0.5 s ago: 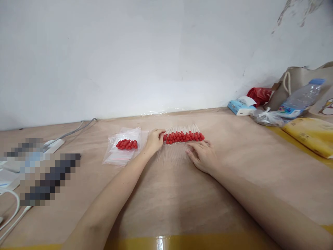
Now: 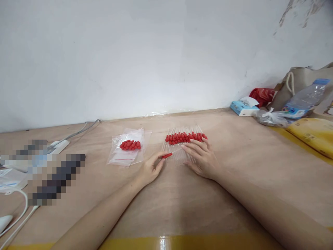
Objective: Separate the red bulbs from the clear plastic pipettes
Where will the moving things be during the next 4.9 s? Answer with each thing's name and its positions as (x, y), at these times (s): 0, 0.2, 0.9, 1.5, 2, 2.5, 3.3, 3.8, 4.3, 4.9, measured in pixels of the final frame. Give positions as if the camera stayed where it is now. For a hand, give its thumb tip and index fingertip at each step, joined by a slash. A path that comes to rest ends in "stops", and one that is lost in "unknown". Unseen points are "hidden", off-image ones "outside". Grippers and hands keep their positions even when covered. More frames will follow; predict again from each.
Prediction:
red pipette bulb: (167, 156) (172, 161) (170, 164) (118, 137) (119, 143) stops
clear pipette tube: (178, 151) (181, 160) (180, 164) (193, 146) (191, 151) hidden hidden hidden hidden hidden
red pipette bulb: hidden hidden hidden hidden hidden (168, 138) (162, 135) (169, 156) (170, 161) (169, 166)
clear pipette tube: hidden hidden hidden hidden hidden hidden (169, 128) (179, 152) (179, 161) (179, 165)
left hand: (163, 161)/(168, 154) (167, 165)/(173, 159) (165, 162)/(167, 164) (118, 140)/(114, 135) (115, 139)/(118, 141) (159, 142)/(161, 141) (159, 137)/(161, 135) (163, 160)/(166, 157) (172, 165)/(175, 156) (166, 167)/(169, 167)
right hand: (186, 161)/(182, 148) (184, 160)/(179, 156) (188, 161)/(187, 163) (200, 149)/(197, 149) (196, 151)/(192, 150) (196, 149)/(191, 145) (195, 150)/(192, 146) (185, 160)/(181, 149) (180, 162)/(179, 160) (186, 164)/(184, 164)

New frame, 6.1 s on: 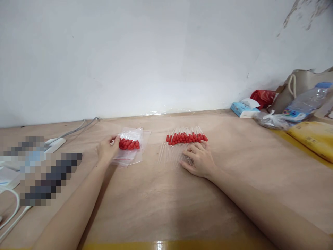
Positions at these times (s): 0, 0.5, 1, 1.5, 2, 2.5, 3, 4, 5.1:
red pipette bulb: (112, 142) (120, 141) (120, 141) (120, 141) (120, 141) (120, 141) hidden hidden hidden
red pipette bulb: (168, 138) (169, 138) (163, 133) (172, 160) (171, 168) (170, 168) (138, 136) (128, 142) hidden
clear pipette tube: hidden hidden (168, 124) (182, 161) (179, 168) (178, 168) (185, 152) (163, 154) hidden
red pipette bulb: hidden hidden hidden hidden hidden hidden (167, 138) (167, 138) (158, 140)
left hand: (119, 137)/(118, 138) (171, 140)/(167, 140) (160, 136)/(159, 138) (166, 162)/(168, 161) (172, 170)/(170, 169) (171, 169)/(170, 169) (136, 139)/(139, 134) (135, 140)/(133, 141) (156, 142)/(156, 144)
right hand: (181, 162)/(183, 155) (190, 151)/(190, 151) (192, 149)/(190, 144) (183, 160)/(179, 155) (181, 168)/(179, 166) (182, 168)/(179, 168) (189, 154)/(186, 154) (156, 163)/(163, 155) (190, 152)/(188, 144)

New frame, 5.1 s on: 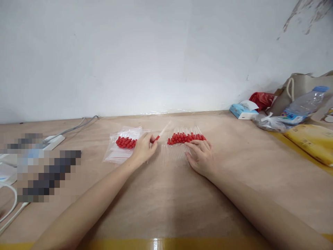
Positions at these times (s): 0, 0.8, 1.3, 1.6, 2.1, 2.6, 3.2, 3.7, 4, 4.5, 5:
red pipette bulb: (157, 139) (162, 166) (163, 170) (149, 156) (125, 131) (123, 140) hidden hidden hidden hidden hidden
clear pipette tube: (165, 128) (171, 166) (171, 169) (179, 154) (158, 151) (156, 154) hidden hidden hidden hidden hidden
red pipette bulb: hidden hidden hidden hidden hidden hidden (170, 141) (167, 137) (155, 146) (164, 164) (147, 159)
clear pipette tube: hidden hidden hidden hidden hidden hidden hidden (168, 128) (164, 140) (173, 164) (187, 158)
left hand: (154, 142)/(154, 143) (163, 168)/(164, 166) (159, 169)/(160, 171) (147, 160)/(152, 153) (126, 133)/(122, 129) (133, 140)/(129, 140) (171, 140)/(167, 143) (166, 135)/(164, 139) (155, 149)/(153, 148) (161, 167)/(165, 162) (149, 163)/(151, 162)
right hand: (188, 152)/(186, 144) (175, 166)/(174, 166) (179, 168)/(179, 170) (186, 158)/(182, 155) (158, 151)/(159, 152) (148, 164)/(155, 154) (190, 152)/(188, 151) (190, 153)/(188, 154) (188, 154)/(186, 145) (175, 165)/(173, 161) (190, 159)/(188, 160)

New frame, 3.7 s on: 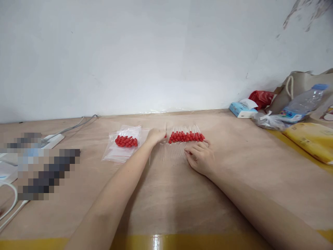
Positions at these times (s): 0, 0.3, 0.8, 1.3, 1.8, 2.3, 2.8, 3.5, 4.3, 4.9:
red pipette bulb: (166, 136) (153, 145) (163, 162) (145, 158) (125, 135) (126, 140) hidden hidden hidden hidden
clear pipette tube: (166, 127) (162, 139) (171, 162) (185, 156) (172, 147) (162, 152) hidden hidden hidden hidden
red pipette bulb: hidden hidden hidden hidden hidden hidden hidden hidden (171, 138) (169, 166)
clear pipette tube: hidden hidden hidden hidden hidden hidden hidden hidden (163, 133) (162, 167)
left hand: (165, 134)/(163, 138) (154, 147)/(152, 147) (160, 166)/(163, 161) (148, 161)/(149, 161) (126, 139)/(123, 132) (133, 138)/(132, 137) (141, 142)/(139, 141) (142, 142)/(141, 139) (151, 148)/(153, 139) (159, 169)/(161, 166)
right hand: (188, 152)/(186, 152) (187, 153)/(185, 143) (174, 163)/(171, 160) (188, 158)/(186, 159) (175, 150)/(172, 150) (160, 156)/(165, 155) (160, 156)/(164, 155) (174, 137)/(174, 135) (175, 141)/(171, 137) (170, 166)/(169, 165)

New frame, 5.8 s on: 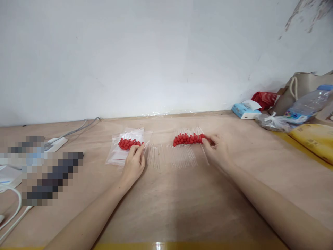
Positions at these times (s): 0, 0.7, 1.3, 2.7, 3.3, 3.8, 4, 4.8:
red pipette bulb: (207, 138) (210, 151) hidden (211, 150) stops
clear pipette tube: (147, 146) (148, 156) hidden hidden hidden hidden hidden hidden
red pipette bulb: hidden hidden (192, 138) (178, 174) (214, 139) (212, 146) (212, 148) hidden
clear pipette tube: hidden hidden hidden (172, 174) (142, 143) (148, 153) (149, 155) hidden
left hand: (142, 153)/(147, 145) (154, 162)/(151, 154) (157, 167)/(154, 156) (169, 174)/(171, 174) (141, 151)/(144, 141) (149, 153)/(150, 153) (150, 155)/(150, 154) (147, 155)/(148, 153)
right hand: (204, 139)/(202, 135) (209, 148)/(212, 150) (192, 137)/(190, 139) (181, 174)/(180, 173) (213, 141)/(211, 137) (212, 146)/(217, 147) (212, 146)/(216, 145) (193, 135)/(197, 139)

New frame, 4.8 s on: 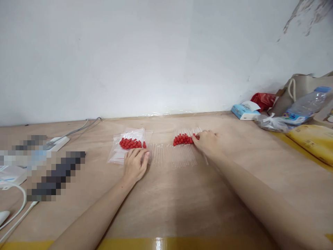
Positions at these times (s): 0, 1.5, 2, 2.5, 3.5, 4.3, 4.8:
red pipette bulb: (197, 138) (178, 173) (212, 140) hidden hidden (215, 149) (215, 149)
clear pipette tube: hidden (172, 172) (151, 145) (154, 151) hidden hidden hidden
red pipette bulb: hidden hidden hidden hidden hidden (186, 134) (181, 165)
left hand: (148, 154)/(149, 152) (166, 171)/(169, 172) (148, 151)/(151, 145) (156, 156)/(157, 153) (154, 157)/(156, 153) (154, 158)/(156, 155) (162, 163)/(167, 153)
right hand: (193, 135)/(196, 139) (182, 172)/(184, 174) (211, 143)/(211, 140) unknown

